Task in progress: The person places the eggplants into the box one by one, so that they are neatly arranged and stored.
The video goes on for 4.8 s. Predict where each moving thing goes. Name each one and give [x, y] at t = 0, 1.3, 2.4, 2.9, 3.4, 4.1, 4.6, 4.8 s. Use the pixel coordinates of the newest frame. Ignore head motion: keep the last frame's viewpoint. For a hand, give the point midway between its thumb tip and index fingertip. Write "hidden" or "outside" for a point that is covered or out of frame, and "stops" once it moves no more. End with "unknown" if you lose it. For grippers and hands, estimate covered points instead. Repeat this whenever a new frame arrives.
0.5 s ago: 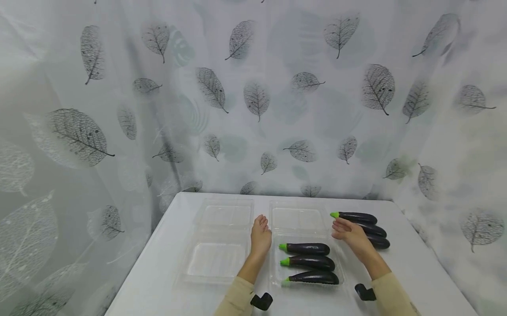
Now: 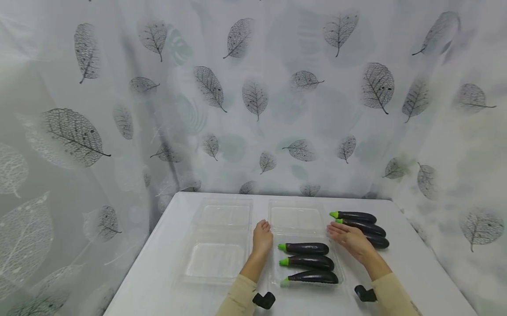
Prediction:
clear plastic clamshell box: [303, 246] [303, 242] [306, 252] [307, 254] [306, 259] stops
left hand: [270, 226] [268, 225] [270, 227] [270, 227] [270, 227] [267, 245] [267, 256] [268, 261]
right hand: [334, 229] [337, 227] [336, 235] [343, 237] [338, 239] [343, 248] [347, 261] [348, 265]

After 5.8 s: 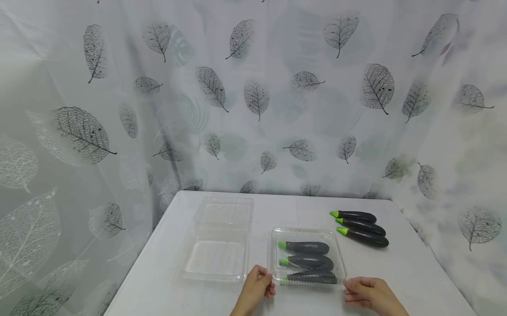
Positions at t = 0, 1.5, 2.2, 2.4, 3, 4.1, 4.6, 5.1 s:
left hand: [274, 276] [270, 276] [252, 268] [241, 260] [189, 243] [183, 244] stops
right hand: [346, 283] [352, 277] [364, 256] [365, 252] [368, 243] [371, 238] stops

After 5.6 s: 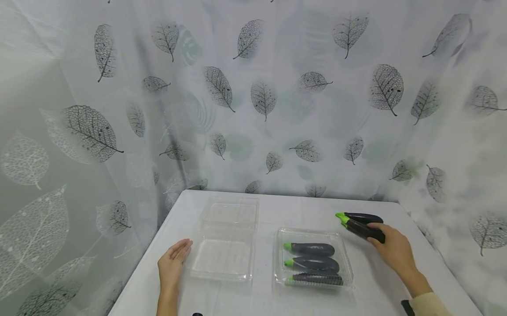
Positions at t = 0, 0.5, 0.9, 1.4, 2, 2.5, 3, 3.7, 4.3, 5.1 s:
dark eggplant with green stem: [364, 229] [346, 224] [330, 223] [306, 223] [282, 226] [268, 230] [258, 230] [244, 231] [227, 235] [223, 239]
right hand: [371, 234] [356, 227] [339, 226] [316, 226] [291, 229] [277, 232] [268, 232] [253, 232] [237, 236] [233, 240]

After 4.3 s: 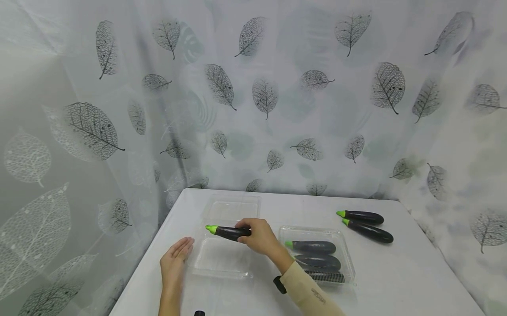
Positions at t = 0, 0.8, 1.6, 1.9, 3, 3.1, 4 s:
right hand: [239, 234] [235, 238] [237, 241] [238, 240] [250, 231] [253, 230] [284, 229]

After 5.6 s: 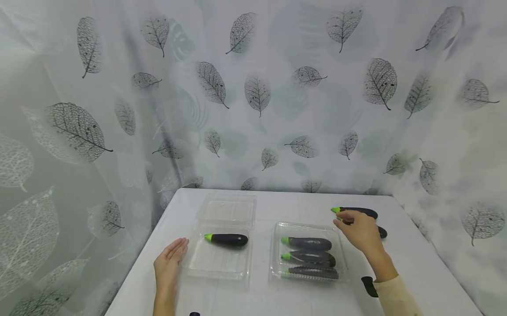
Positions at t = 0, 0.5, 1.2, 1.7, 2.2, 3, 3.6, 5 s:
dark eggplant with green stem: [364, 227] [360, 225] [360, 224] [360, 225] [359, 226] [361, 222] [356, 219] [334, 216]
right hand: [339, 220] [354, 221] [366, 223] [368, 227] [371, 229] [371, 226] [366, 223] [341, 220]

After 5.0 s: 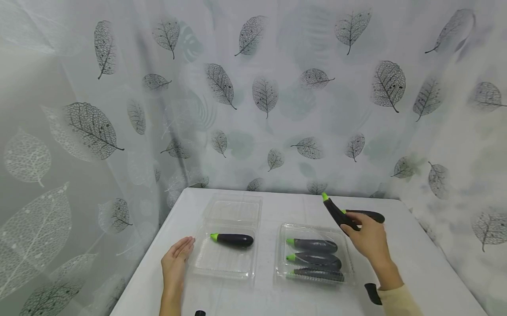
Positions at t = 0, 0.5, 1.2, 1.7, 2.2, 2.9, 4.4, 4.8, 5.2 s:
dark eggplant with green stem: [340, 217] [327, 217] [308, 217] [294, 217] [278, 219] [256, 223] [228, 240] [227, 243] [228, 246]
right hand: [347, 221] [335, 221] [316, 221] [301, 221] [284, 222] [263, 228] [235, 241] [234, 243] [234, 247]

